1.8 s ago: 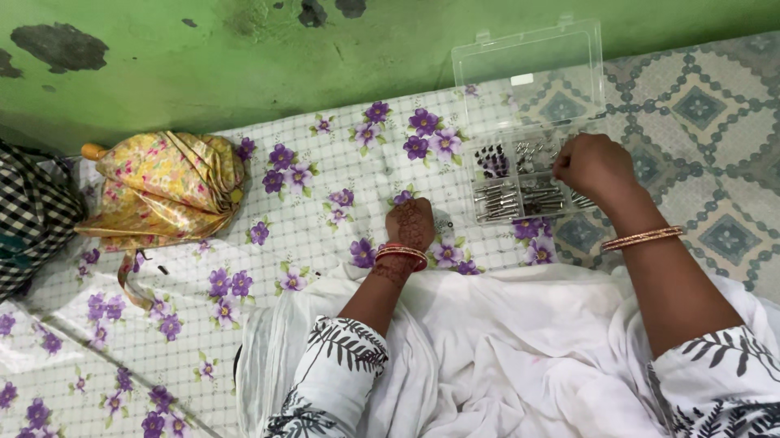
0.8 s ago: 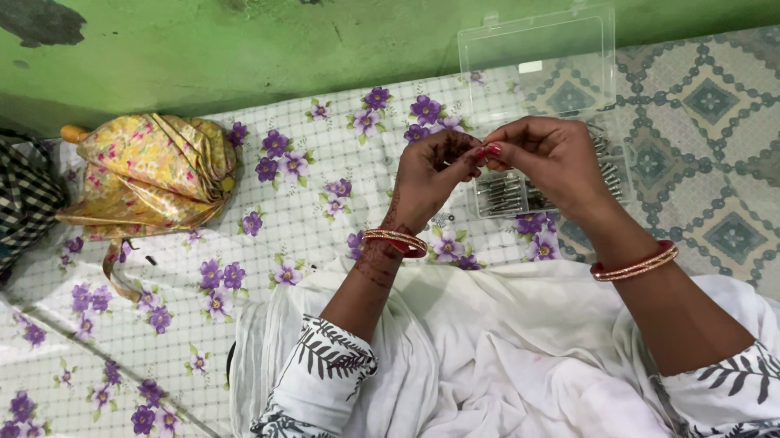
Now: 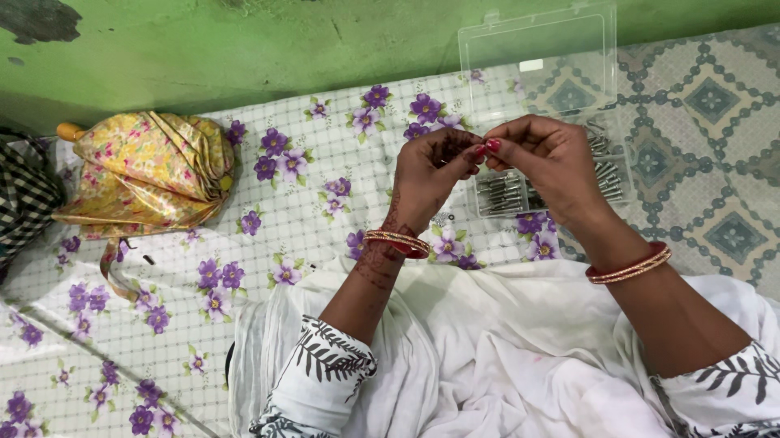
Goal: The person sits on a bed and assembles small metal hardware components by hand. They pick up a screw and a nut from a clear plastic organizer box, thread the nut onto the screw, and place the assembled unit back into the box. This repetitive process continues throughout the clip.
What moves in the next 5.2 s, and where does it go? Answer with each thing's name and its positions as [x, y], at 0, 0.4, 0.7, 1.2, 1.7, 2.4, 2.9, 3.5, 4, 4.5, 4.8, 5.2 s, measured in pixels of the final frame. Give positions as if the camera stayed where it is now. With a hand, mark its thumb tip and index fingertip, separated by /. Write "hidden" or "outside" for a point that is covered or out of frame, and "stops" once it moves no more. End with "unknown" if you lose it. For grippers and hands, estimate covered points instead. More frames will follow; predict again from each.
small silver screw: hidden hidden hidden hidden hidden hidden hidden [532, 138] [481, 150] stops
left hand: [478, 148]/[480, 146] [479, 147]/[477, 141] [479, 144]/[475, 138] [475, 146]/[472, 143] [473, 151]/[468, 144] [435, 210]/[423, 200] [415, 200]/[413, 200] [443, 200]/[437, 199] [471, 158]/[475, 154] [477, 152]/[472, 147] stops
right hand: [498, 144]/[492, 138] [496, 145]/[491, 137] [494, 146]/[492, 137] [487, 145]/[486, 135] [486, 149]/[487, 140] [566, 138]/[565, 131] [571, 150]/[569, 144] [540, 142]/[537, 135] [494, 154]/[487, 147] [490, 152]/[488, 142] stops

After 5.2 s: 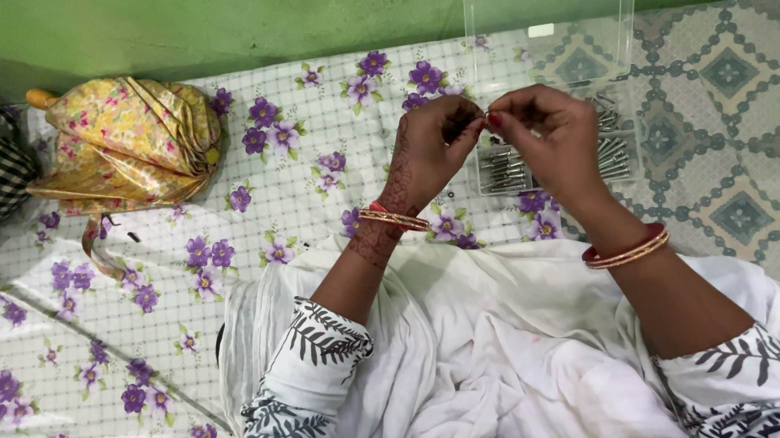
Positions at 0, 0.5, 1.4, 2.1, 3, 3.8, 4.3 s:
small silver screw: hidden hidden hidden hidden [537, 111] [497, 114] [491, 120]
left hand: [483, 121]/[477, 118] [485, 120]/[479, 117] [418, 161]/[421, 153] [458, 207]/[437, 158] [429, 163]/[427, 161] [477, 134]/[467, 115] [485, 120]/[475, 91]
right hand: [497, 116]/[496, 107] [497, 119]/[495, 112] [576, 132]/[578, 127] [558, 116]/[559, 108] [547, 116]/[548, 106] [511, 126]/[507, 110] [503, 128]/[501, 119]

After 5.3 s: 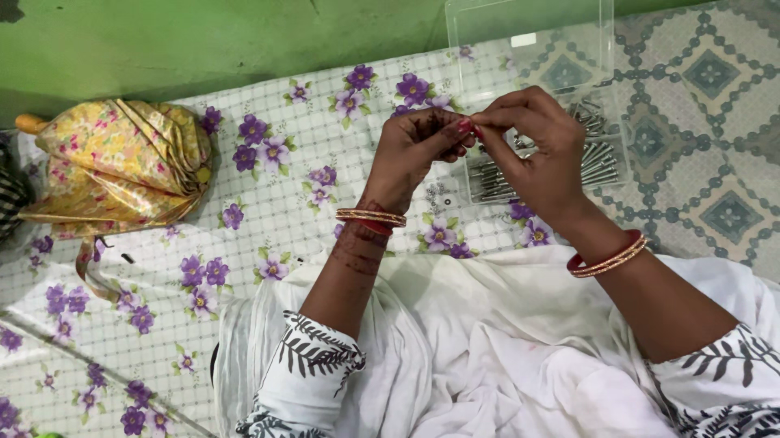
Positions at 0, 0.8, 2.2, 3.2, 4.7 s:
small silver screw: [470, 120] [471, 123] [585, 61] hidden hidden
left hand: [457, 125]/[465, 126] [457, 126]/[466, 126] [448, 187]/[431, 173] [422, 181]/[419, 180] [465, 128]/[456, 100]
right hand: [482, 126]/[478, 116] [481, 132]/[480, 122] [583, 65]/[586, 55] [556, 128]/[549, 121] [482, 135]/[475, 121]

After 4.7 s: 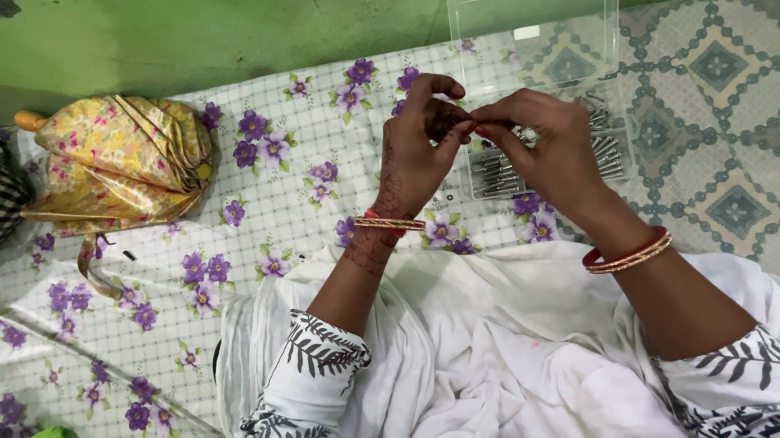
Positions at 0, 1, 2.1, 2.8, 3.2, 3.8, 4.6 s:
small silver screw: [473, 120] [484, 107] [487, 107] [489, 105] [525, 88] hidden hidden
left hand: [467, 120]/[457, 91] [468, 112]/[476, 110] [468, 112]/[473, 109] [468, 111]/[478, 108] [475, 127]/[467, 119] [433, 178]/[428, 172] [427, 175]/[421, 174]
right hand: [483, 128]/[477, 113] [497, 113]/[493, 107] [495, 114]/[498, 105] [497, 112]/[501, 106] [534, 85]/[536, 79] [552, 117]/[553, 112] [551, 121]/[557, 117]

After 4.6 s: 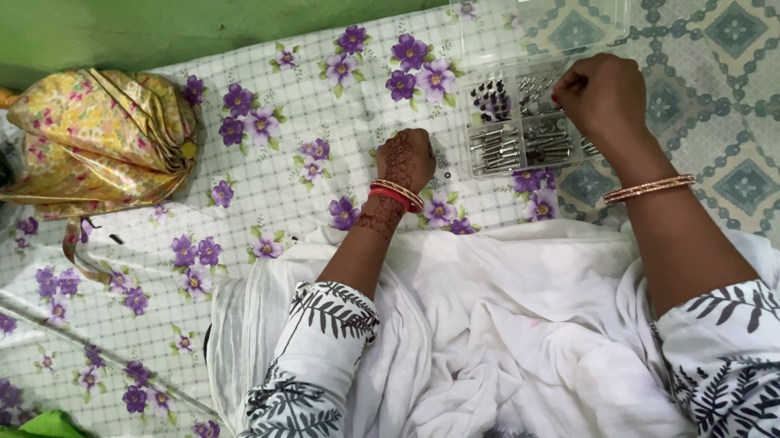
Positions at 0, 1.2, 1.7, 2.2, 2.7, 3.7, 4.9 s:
small metal screw: hidden hidden hidden hidden [452, 99] [458, 83] [459, 85]
left hand: [427, 153]/[420, 151] [431, 150]/[430, 151] [434, 149]/[429, 148] [446, 128]/[449, 128] [448, 109]/[453, 105] [449, 95]/[461, 90] [443, 96]/[453, 90]
right hand: [556, 93]/[563, 89] [540, 107]/[542, 102] [502, 112]/[504, 105] [487, 109]/[491, 105] [466, 104]/[457, 93] [470, 86]/[466, 74] [470, 91]/[465, 78]

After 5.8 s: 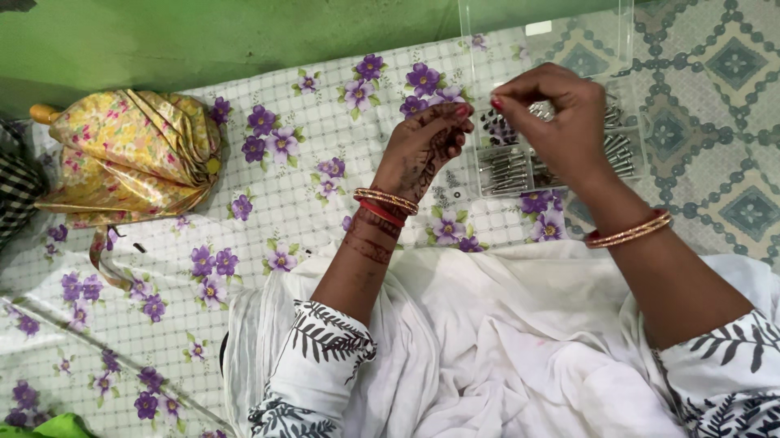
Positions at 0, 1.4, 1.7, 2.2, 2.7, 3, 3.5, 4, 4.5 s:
small metal screw: [492, 96] hidden hidden [479, 105] stops
left hand: [452, 119]/[464, 112] [426, 91]/[464, 100] [436, 90]/[462, 86] [465, 110]/[481, 107] [461, 111]/[472, 113] stops
right hand: [498, 101]/[500, 97] [475, 141]/[473, 126] [475, 130]/[476, 119] [485, 114]/[488, 104] [485, 112]/[485, 101] [486, 113]/[487, 106] [486, 108]/[485, 100] stops

